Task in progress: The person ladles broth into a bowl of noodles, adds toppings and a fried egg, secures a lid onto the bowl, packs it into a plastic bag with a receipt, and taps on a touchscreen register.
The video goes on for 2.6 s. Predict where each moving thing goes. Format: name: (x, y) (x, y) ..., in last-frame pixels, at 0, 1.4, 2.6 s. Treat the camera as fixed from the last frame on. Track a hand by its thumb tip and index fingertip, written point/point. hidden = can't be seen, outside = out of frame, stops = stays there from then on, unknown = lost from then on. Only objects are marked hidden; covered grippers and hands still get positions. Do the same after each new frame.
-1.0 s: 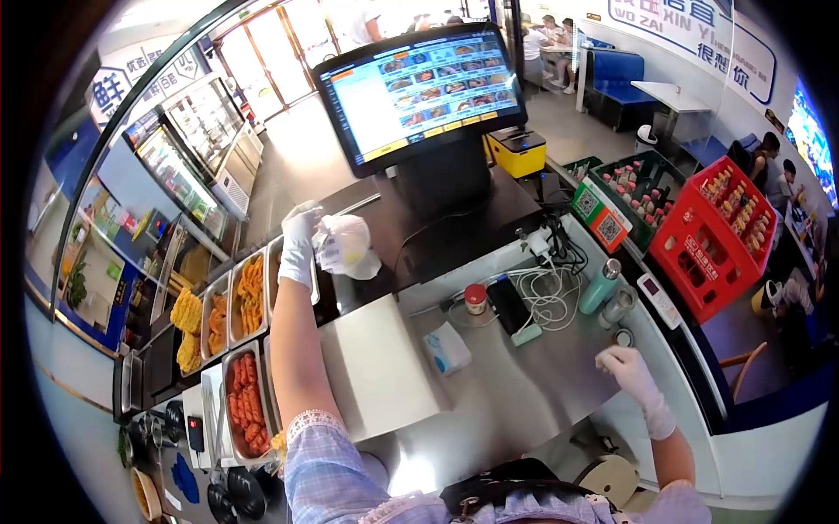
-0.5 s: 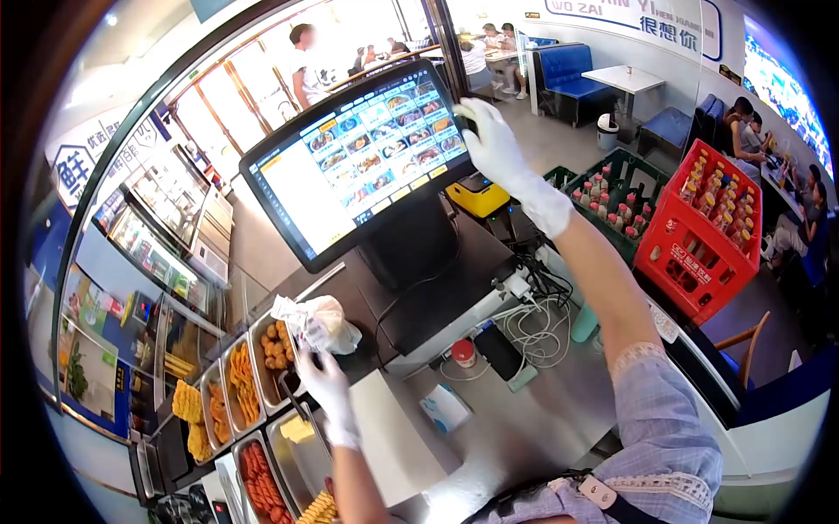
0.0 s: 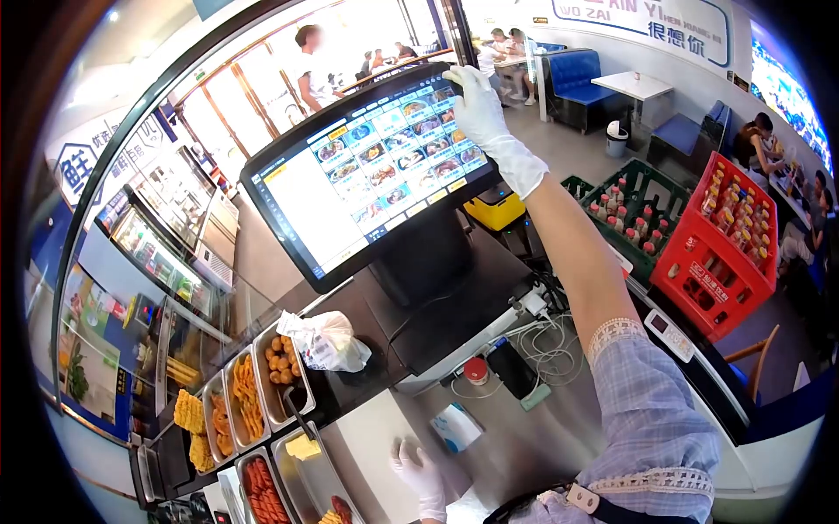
right hand: (460, 95)/(453, 69) (418, 186)/(401, 161) (459, 284)/(447, 277)

